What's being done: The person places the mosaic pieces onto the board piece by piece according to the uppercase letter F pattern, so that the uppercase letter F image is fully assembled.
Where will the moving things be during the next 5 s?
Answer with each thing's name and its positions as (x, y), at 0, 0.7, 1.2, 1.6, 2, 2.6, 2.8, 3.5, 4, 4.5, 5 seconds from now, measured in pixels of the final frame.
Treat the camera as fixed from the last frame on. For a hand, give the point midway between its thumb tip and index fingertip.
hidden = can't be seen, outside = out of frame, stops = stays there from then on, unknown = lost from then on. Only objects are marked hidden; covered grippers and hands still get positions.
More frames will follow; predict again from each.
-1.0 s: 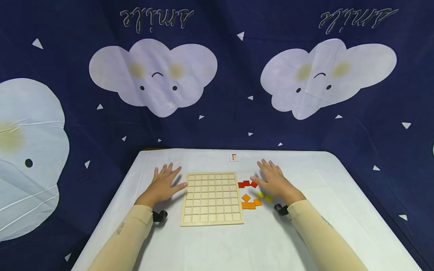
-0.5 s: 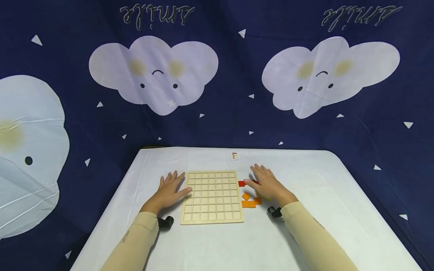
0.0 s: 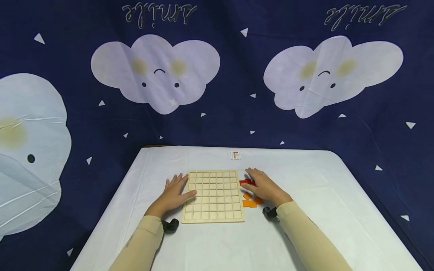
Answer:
red square mosaic tile: (242, 182) (242, 182) (242, 182) (242, 182) (241, 182) (241, 181) (239, 179) (230, 176) (221, 174) (213, 175) (206, 178)
right hand: (244, 178) (242, 184) (240, 183) (241, 183) (241, 184) (240, 182) (239, 180) (229, 178) (220, 174) (212, 177) (205, 179)

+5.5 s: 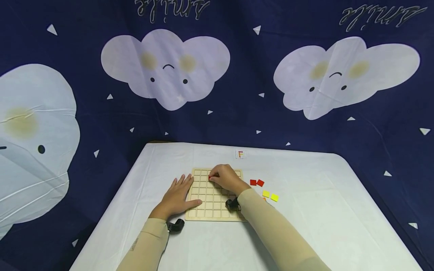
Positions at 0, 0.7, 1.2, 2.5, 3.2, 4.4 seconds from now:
right hand: (209, 179) (209, 179) (208, 179) (209, 179) (214, 178) (224, 177)

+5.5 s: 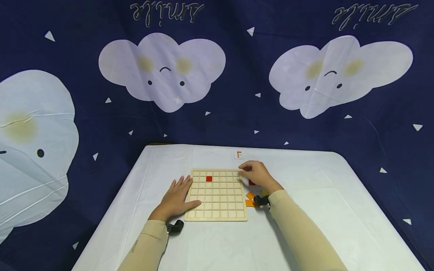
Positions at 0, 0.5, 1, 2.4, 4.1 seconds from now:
right hand: (239, 171) (247, 172) (251, 176) (252, 182) (249, 181)

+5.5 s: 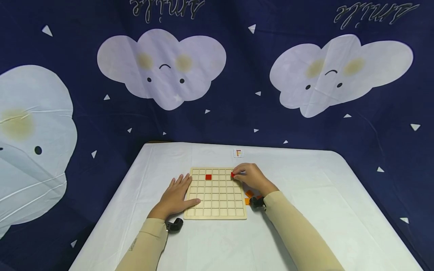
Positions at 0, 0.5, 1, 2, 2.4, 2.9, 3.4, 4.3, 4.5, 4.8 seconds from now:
red square mosaic tile: (233, 175) (228, 175) (221, 177) (215, 178) stops
right hand: (233, 176) (228, 177) (222, 178) (216, 179) (215, 178) (215, 178) (215, 178) (215, 179) (215, 178) (218, 174)

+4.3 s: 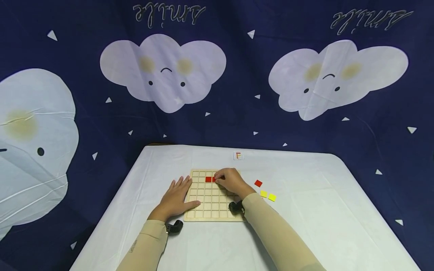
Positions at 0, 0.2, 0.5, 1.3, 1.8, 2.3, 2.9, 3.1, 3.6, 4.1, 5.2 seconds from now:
right hand: (215, 181) (215, 180) (218, 176) (248, 170) (258, 175) (261, 180) (260, 184) (259, 184) (260, 184) (260, 184) (257, 181)

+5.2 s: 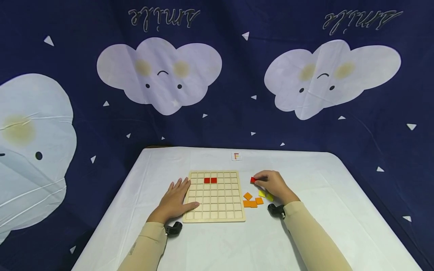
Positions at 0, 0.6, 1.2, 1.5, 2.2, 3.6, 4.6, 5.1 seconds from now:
red square mosaic tile: (253, 181) (245, 180) (237, 179) (231, 179) (223, 180) stops
right hand: (255, 181) (247, 180) (238, 179) (232, 179) (224, 181) (221, 181) (226, 180) (229, 184)

